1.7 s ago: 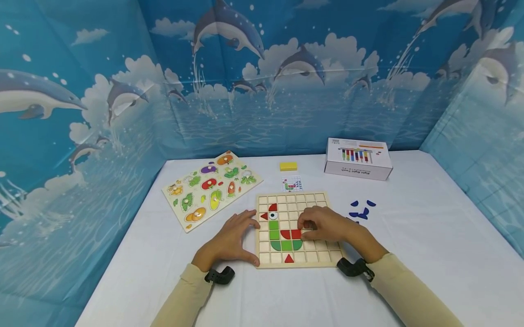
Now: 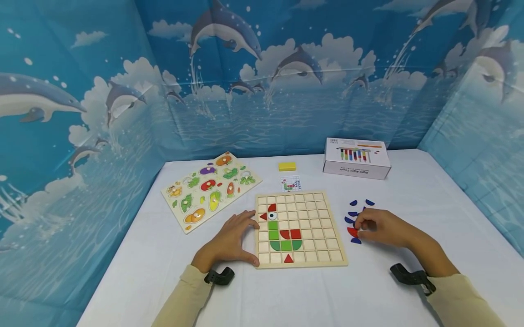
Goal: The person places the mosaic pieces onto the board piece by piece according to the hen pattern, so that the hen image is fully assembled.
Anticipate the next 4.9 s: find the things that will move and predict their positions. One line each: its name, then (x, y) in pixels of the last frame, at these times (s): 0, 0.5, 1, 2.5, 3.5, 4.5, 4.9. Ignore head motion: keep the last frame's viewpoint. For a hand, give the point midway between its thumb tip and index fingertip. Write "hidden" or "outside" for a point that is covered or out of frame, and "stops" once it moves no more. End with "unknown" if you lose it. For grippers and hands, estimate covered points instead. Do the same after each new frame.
red quarter-circle mosaic piece: (353, 232) (353, 232) (354, 227) (355, 229) (357, 229) (331, 223) (313, 227)
right hand: (364, 233) (360, 233) (366, 229) (361, 231) (362, 232) (335, 226) (318, 230)

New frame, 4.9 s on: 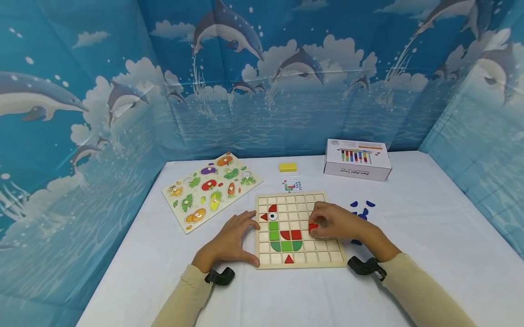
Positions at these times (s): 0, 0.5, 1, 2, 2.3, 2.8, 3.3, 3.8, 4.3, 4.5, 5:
right hand: (319, 231) (312, 233) (313, 234) (312, 235) (314, 235) (314, 235) (314, 234) (316, 230) (354, 203) (362, 203) (362, 205)

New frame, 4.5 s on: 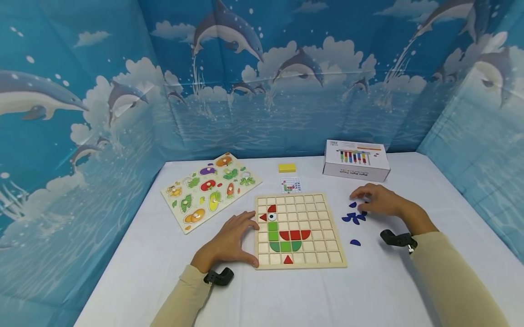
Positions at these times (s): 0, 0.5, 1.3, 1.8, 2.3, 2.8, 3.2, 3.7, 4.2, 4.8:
blue semicircle mosaic piece: (353, 205) (353, 204) (354, 204) (349, 205) (331, 206) (311, 218) (304, 225) stops
right hand: (361, 204) (360, 206) (360, 206) (356, 206) (340, 208) (321, 220) (313, 226) (313, 226) (313, 226) (340, 204)

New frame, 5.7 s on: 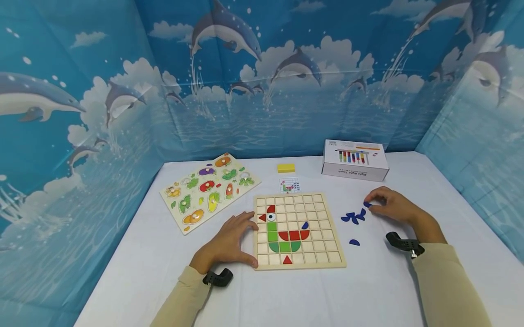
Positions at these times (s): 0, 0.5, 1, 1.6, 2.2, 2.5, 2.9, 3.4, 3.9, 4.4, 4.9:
blue semicircle mosaic piece: (368, 204) (367, 204) (367, 202) (357, 202) (320, 208) (313, 214) stops
right hand: (374, 206) (375, 206) (375, 205) (367, 204) (330, 209) (322, 215) (321, 216) (320, 216) (320, 215) (342, 201) (369, 209)

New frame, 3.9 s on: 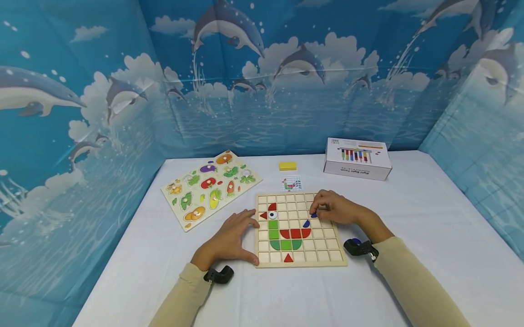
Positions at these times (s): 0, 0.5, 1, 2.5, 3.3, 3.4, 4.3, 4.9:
blue semicircle mosaic piece: (365, 211) (365, 211) (365, 211) (365, 209) (342, 206) (336, 207) (317, 224) (316, 224)
right hand: (322, 214) (344, 200) (371, 208) (375, 210) (351, 207) (346, 209) (325, 224) (326, 224)

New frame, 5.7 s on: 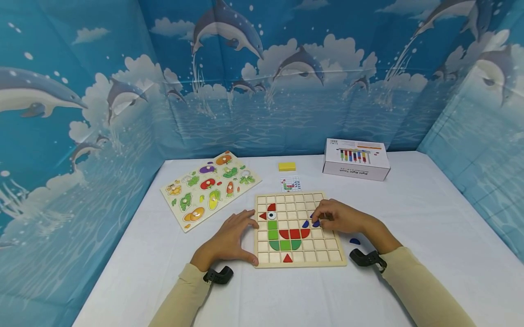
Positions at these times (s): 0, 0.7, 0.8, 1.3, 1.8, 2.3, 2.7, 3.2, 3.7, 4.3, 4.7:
right hand: (324, 224) (324, 224) (324, 224) (324, 223) (336, 217) (363, 211) (366, 214) (370, 216) (371, 212) stops

